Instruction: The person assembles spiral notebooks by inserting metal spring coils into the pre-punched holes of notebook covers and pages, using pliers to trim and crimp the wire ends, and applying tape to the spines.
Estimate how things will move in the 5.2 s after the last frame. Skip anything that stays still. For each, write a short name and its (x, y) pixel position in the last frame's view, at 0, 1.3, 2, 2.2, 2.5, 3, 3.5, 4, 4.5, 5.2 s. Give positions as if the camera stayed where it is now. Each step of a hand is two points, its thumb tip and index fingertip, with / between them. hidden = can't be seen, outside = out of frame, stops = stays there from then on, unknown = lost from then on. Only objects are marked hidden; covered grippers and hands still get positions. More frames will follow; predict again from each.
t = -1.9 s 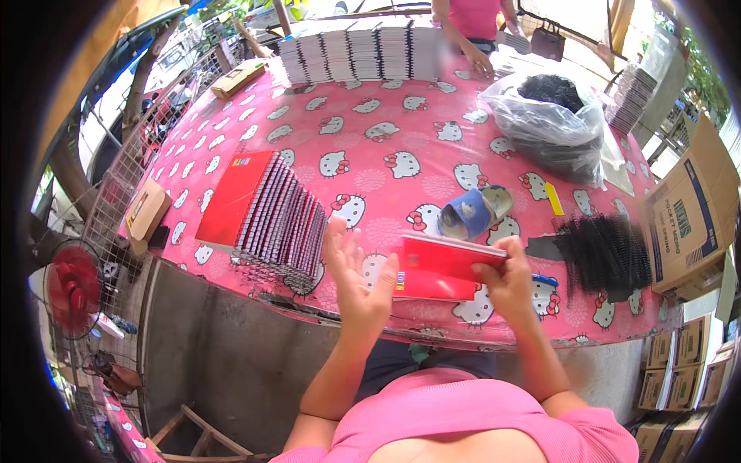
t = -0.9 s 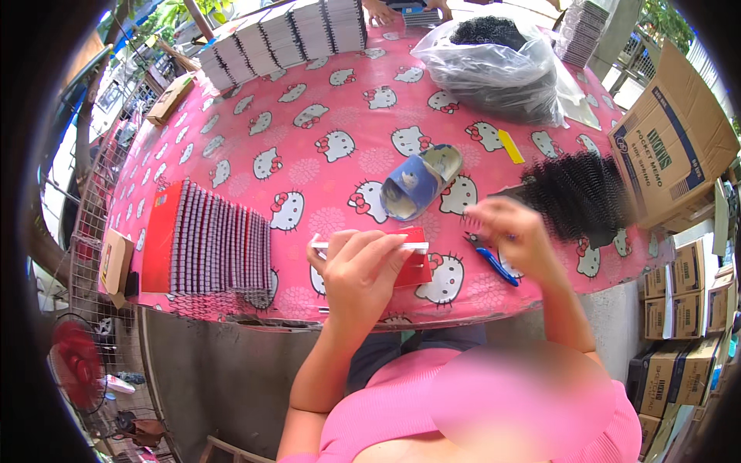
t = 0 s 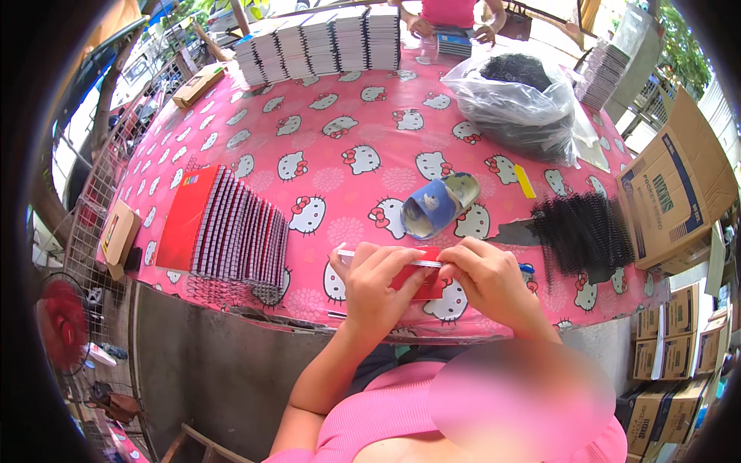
blue slide sandal: (440, 205) (499, 204) (458, 209) stops
blue-handled pliers: (526, 270) (526, 270) (526, 270) (526, 270) (526, 270) (494, 270) (441, 285) (418, 287) (412, 295) (515, 275)
red notebook: (391, 262) (407, 266) (405, 263) (405, 254) (405, 260) (401, 265) (394, 228) (395, 230) (375, 231) (184, 215)
red notebook: (424, 284) (424, 284) (424, 284) (424, 284) (424, 284) (424, 284) (424, 284) (424, 284) (424, 284) (402, 266)
black spiral coil: (445, 265) (445, 260) (415, 256) (410, 250) (410, 257) (407, 261) (402, 218) (398, 219) (381, 219) (166, 209)
left hand: (425, 270)/(419, 254) (405, 264)/(388, 239) (369, 270)/(360, 252) (368, 262)/(359, 244) (361, 268)/(352, 250) (372, 268)/(359, 254) (387, 254)/(371, 252) (379, 260)/(369, 257) (353, 264)/(340, 271) (150, 245)/(139, 245)
right hand: (442, 271)/(448, 256) (460, 225)/(457, 201) (480, 209)/(485, 189) (462, 250)/(462, 243) (460, 259)/(464, 244) (484, 283)/(505, 250) (439, 301)/(447, 259) (425, 303)/(429, 262) (425, 304)/(412, 285) (429, 265)/(442, 241)

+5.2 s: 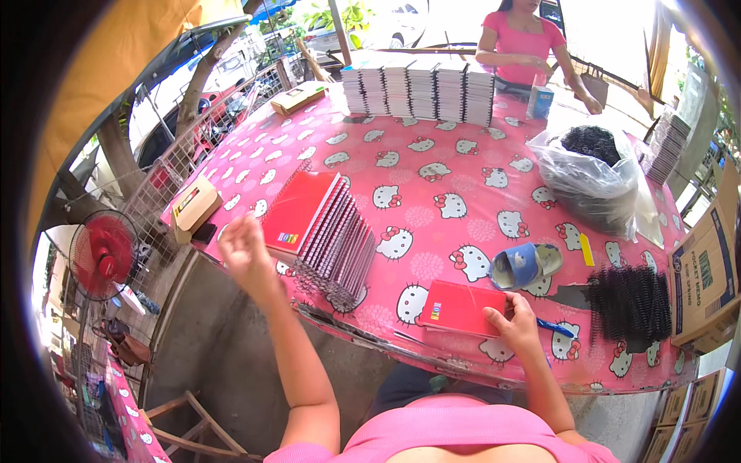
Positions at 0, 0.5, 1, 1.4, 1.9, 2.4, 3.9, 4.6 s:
blue slide sandal: (524, 265) (524, 265) (524, 265) (524, 265) (524, 265) (524, 265) (505, 269) (544, 261)
blue-handled pliers: (553, 329) (553, 329) (553, 329) (553, 329) (553, 329) (553, 329) (553, 329) (539, 339)
red notebook: (465, 308) (497, 305) (477, 308) (482, 298) (480, 299) (476, 301) (478, 307) (481, 290)
black spiral coil: hidden hidden hidden (588, 286) (519, 309) (511, 308) (486, 296) (500, 292)
left hand: (249, 224)/(237, 220) (434, 296)/(411, 250) (480, 304)/(478, 297) (494, 307)/(490, 289) (491, 310)/(487, 294) (483, 310)/(485, 291) (444, 294)/(444, 277) (481, 320)/(486, 312)
right hand: (490, 311)/(505, 292) (515, 303)/(530, 291) (522, 306)/(535, 292) (592, 290)/(593, 276) (523, 313)/(519, 303) (516, 298)/(519, 287) (508, 276)/(500, 254) (527, 352)/(539, 326)

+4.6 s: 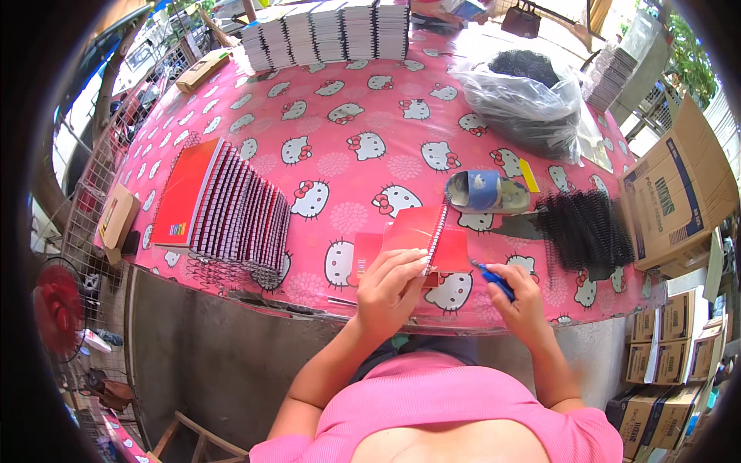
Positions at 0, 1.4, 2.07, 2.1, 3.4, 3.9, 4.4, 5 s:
blue-handled pliers: (493, 279) (519, 275) stops
red notebook: (415, 236) (182, 168) (186, 189) stops
red notebook: (449, 252) (449, 252) (449, 252) (425, 252) (385, 253) (382, 281) (400, 287) (379, 277)
black spiral coil: (438, 234) (223, 181) (203, 190) stops
left hand: (422, 270)/(425, 261) (125, 269)/(142, 223) (158, 423)/(114, 377) (188, 456)/(129, 412) (428, 252)/(426, 238) (432, 247)/(428, 235) (435, 241)/(428, 236) (434, 252)/(424, 246)
right hand: (483, 296)/(491, 265) (213, 126)/(238, 95) (436, 211)/(452, 196) (443, 227)/(459, 212) (442, 260)/(444, 240) (549, 216)/(557, 213) (550, 203)/(552, 195) (453, 226)/(450, 225)

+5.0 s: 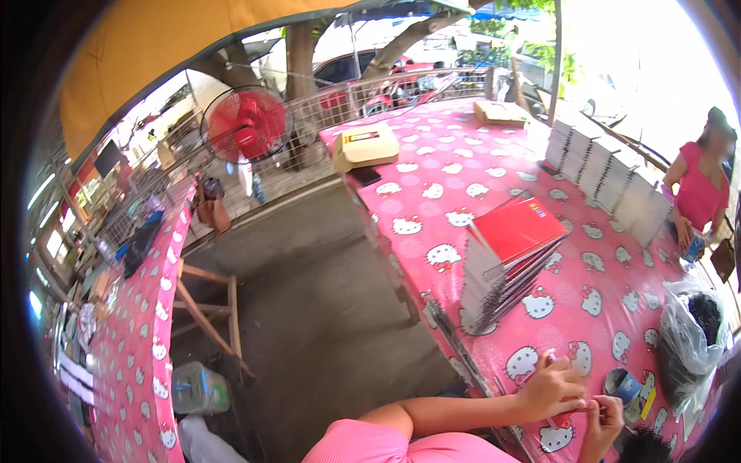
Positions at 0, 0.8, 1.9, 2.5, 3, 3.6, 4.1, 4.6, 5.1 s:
blue slide sandal: (625, 392) (625, 392) (625, 392) (623, 394) (599, 403) (601, 385) (600, 374) stops
red notebook: (564, 394) (566, 411) (560, 390) (583, 395) (581, 391) (566, 392) (568, 395) (585, 391) (572, 391)
black spiral coil: (591, 405) (595, 413) (598, 407) (593, 413) (589, 412) (584, 410) (576, 395) (586, 392) (574, 387)
left hand: (580, 405)/(577, 397) (585, 409)/(581, 400) (580, 405)/(584, 395) (581, 411)/(590, 387) (574, 410)/(577, 389) (552, 370)/(560, 357) (553, 368)/(559, 360) (568, 393)/(580, 380) (563, 389)/(570, 378)
right hand: (600, 399)/(598, 397) (596, 414)/(593, 414) (593, 400)/(595, 400) (618, 420)/(635, 405) (595, 414)/(605, 400) (596, 396)/(607, 378) (607, 401)/(624, 382) (580, 395)/(595, 382) (574, 392)/(582, 383)

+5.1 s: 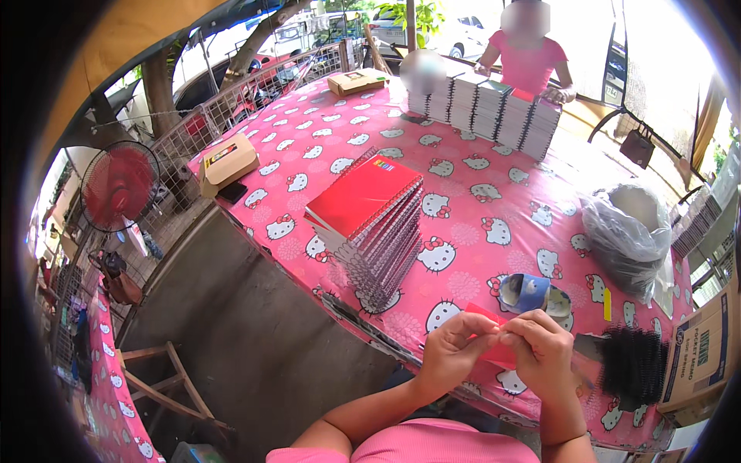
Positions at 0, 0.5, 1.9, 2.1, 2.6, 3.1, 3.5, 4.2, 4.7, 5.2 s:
blue slide sandal: (534, 295) (534, 295) (534, 295) (534, 295) (534, 295) (534, 295) (534, 295) (534, 295) (534, 295) (568, 340)
red notebook: (500, 337) (421, 277) (357, 191) stops
red notebook: (484, 318) (484, 318) (505, 329) (490, 330) (500, 325) (500, 327) (497, 329) (497, 328) (493, 328) (507, 332)
black spiral coil: (500, 331) (409, 240) (329, 173) stops
black spiral coil: hidden hidden hidden hidden hidden (613, 332) (550, 346) (535, 351) (533, 358) (521, 342)
left hand: (491, 336)/(492, 323) (352, 308)/(341, 267) (473, 326)/(464, 279) (486, 330)/(498, 301) (515, 337)/(519, 326) (517, 344)/(517, 332) (517, 346)/(516, 334) (518, 345)/(516, 334) (510, 346)/(510, 331) (516, 342)/(513, 326)
right hand: (504, 336)/(507, 325) (475, 238)/(491, 212) (522, 344)/(539, 337) (502, 340)/(518, 335) (609, 351)/(618, 345) (608, 344)/(610, 331) (544, 352)/(550, 336) (539, 353)/(540, 344) (544, 330)/(552, 318) (560, 332)/(563, 316)

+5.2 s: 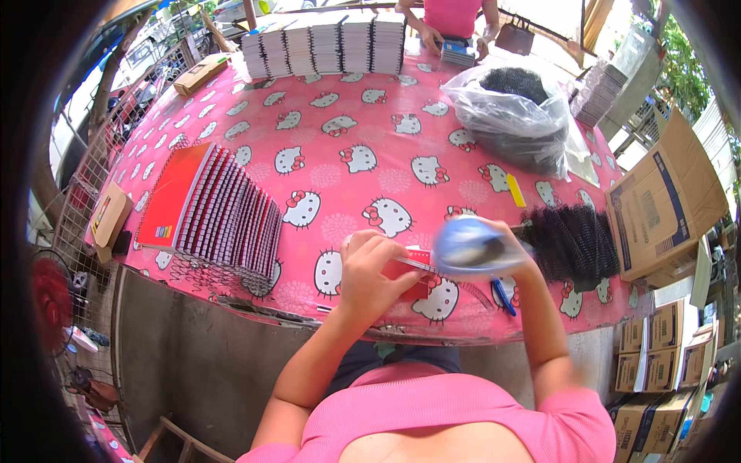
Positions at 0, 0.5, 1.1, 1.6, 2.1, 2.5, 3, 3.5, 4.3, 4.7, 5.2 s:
blue slide sandal: (475, 247) (435, 224) (404, 211) (433, 200) stops
blue-handled pliers: (502, 294) (502, 294) (502, 294) (491, 285) (411, 314) (477, 275) (484, 275) (493, 274) stops
red notebook: (399, 263) (392, 265) (394, 263) (384, 251) (384, 265) (150, 175) (138, 161) (168, 199) stops
red notebook: (417, 288) (417, 288) (417, 288) (417, 288) (417, 288) (417, 288) (417, 288) (417, 288) (401, 269) (389, 268) (387, 262)
black spiral coil: (424, 266) (436, 267) (414, 253) (411, 249) (408, 262) (114, 145) (189, 186) (191, 197) stops
left hand: (415, 269)/(400, 255) (396, 262)/(382, 239) (367, 259)/(364, 243) (394, 289)/(392, 282) (387, 290)/(389, 283) (96, 239)/(95, 244) (85, 270)/(95, 237) (117, 247)/(119, 245) (369, 273)/(338, 242) (375, 277)/(354, 243) (399, 262)/(397, 254)
right hand: (464, 241)/(460, 222) (448, 232)/(448, 223) (438, 221)/(433, 200) (489, 298)/(502, 275) (419, 308)/(403, 304) (473, 277)/(486, 248) (161, 94)/(171, 75) (229, 146)/(239, 114) (415, 266)/(432, 246) (400, 275)/(420, 261) (514, 222)/(528, 216)

